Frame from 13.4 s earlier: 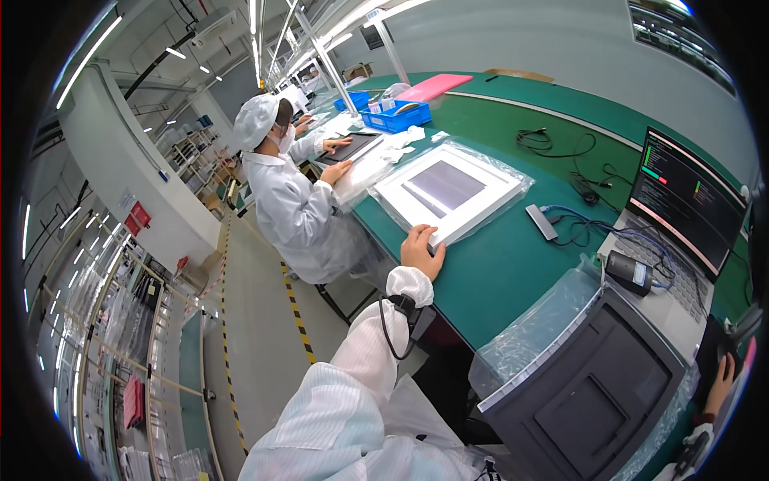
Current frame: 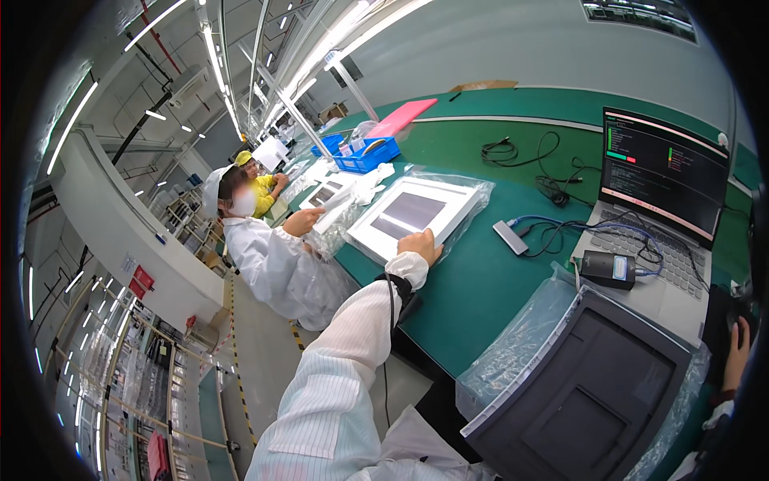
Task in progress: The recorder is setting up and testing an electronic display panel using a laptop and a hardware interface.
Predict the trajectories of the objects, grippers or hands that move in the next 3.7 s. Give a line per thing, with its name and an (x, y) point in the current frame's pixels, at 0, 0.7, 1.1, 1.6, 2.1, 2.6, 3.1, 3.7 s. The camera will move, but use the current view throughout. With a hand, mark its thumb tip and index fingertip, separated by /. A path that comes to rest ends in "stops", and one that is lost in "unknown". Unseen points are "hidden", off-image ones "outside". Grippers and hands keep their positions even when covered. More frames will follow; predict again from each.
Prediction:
left hand: (441, 247)/(423, 241) (411, 242)/(399, 247) (367, 272)/(349, 276) (348, 273)/(342, 281) (374, 274)/(367, 280) (363, 271)/(362, 279) stops

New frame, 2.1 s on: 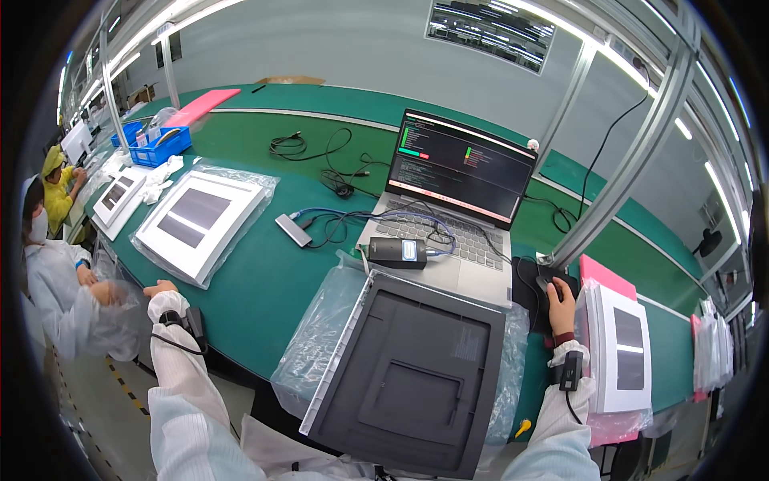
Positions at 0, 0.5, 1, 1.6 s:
left hand: (160, 282)/(154, 291) (150, 280)/(150, 290) stops

